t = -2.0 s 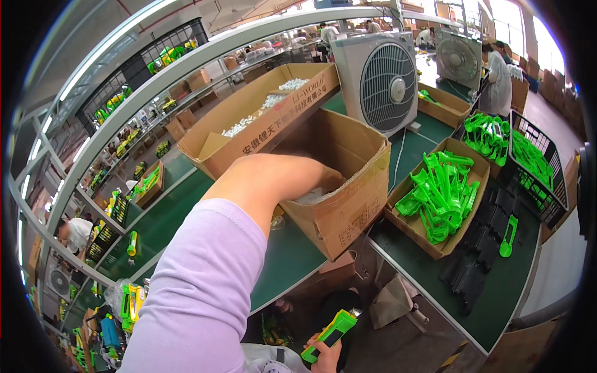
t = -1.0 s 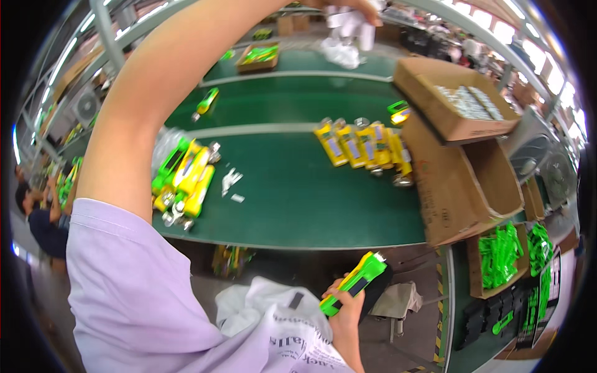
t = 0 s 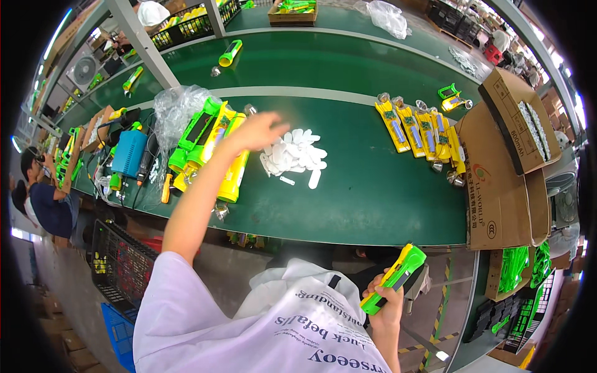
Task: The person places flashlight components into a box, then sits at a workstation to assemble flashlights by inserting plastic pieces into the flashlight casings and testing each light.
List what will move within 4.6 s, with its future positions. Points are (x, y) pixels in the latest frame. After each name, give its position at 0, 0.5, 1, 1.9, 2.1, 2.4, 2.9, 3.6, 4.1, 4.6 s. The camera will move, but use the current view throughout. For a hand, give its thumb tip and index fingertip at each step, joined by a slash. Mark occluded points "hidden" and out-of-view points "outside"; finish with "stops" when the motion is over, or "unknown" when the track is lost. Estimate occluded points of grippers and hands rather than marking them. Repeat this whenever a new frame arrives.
green and yellow flashlight: (394, 278) (394, 274) (414, 283) (418, 279) (414, 284) (419, 278) (426, 266) (399, 259) (383, 247) (373, 280)
handful of small white switch parts: hidden hidden hidden (527, 135) (526, 130) (469, 120) (291, 125) (261, 154) stops
left hand: (282, 129)/(275, 121) (290, 133)/(284, 121) (536, 127)/(527, 106) (529, 135)/(527, 128) (527, 125)/(522, 120) (516, 50)/(507, 44) (291, 123)/(287, 122) (277, 128)/(274, 130) (283, 152)/(270, 152) (277, 165)/(275, 160)
right hand: (377, 289)/(386, 269) (376, 284)/(386, 267) (401, 289)/(408, 274) (409, 281)/(413, 270) (405, 284)/(409, 274) (409, 282)/(415, 270) (413, 273)/(422, 254) (381, 270)/(392, 248) (366, 262)/(373, 237) (355, 299)/(362, 276)

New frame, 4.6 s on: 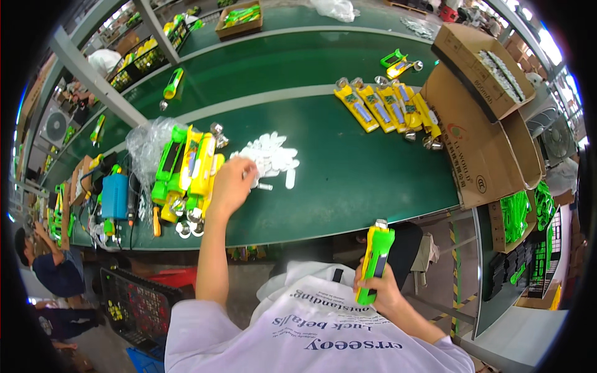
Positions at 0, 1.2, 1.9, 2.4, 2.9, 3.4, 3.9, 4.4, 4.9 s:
green and yellow flashlight: (373, 263) (381, 254) (382, 255) (374, 259) (376, 258) (378, 258) (382, 260) (375, 263) (367, 261)
white oval plastic switch cover: hidden (294, 226) (301, 227) (366, 251) (366, 247) (373, 248) (375, 253) (370, 259) (359, 259)
left hand: (254, 172)/(252, 168) (279, 215)/(280, 207) (291, 232)/(302, 222) (360, 260)/(367, 244) (362, 257)/(366, 240) (366, 256)/(370, 248) (369, 259)/(372, 253) (369, 256)/(368, 246) (372, 262)/(364, 260)
right hand: (359, 285)/(362, 261) (363, 273)/(370, 250) (363, 271)/(370, 249) (353, 273)/(360, 251) (353, 272)/(364, 252) (356, 273)/(365, 252) (359, 279)/(365, 258) (358, 286)/(357, 263) (352, 282)/(355, 261)

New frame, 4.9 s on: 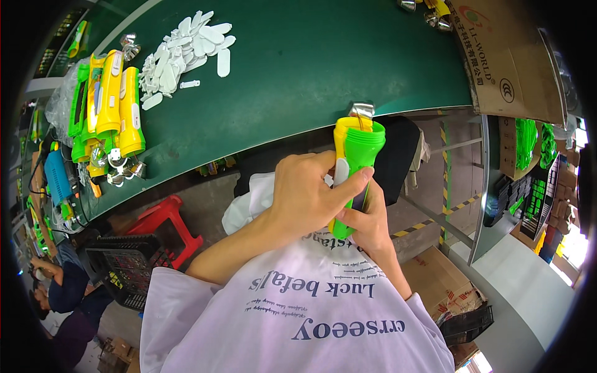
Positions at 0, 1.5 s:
left hand: (362, 179)/(350, 173) (372, 198)/(369, 165)
right hand: (334, 208)/(335, 174) (319, 221)/(324, 191)

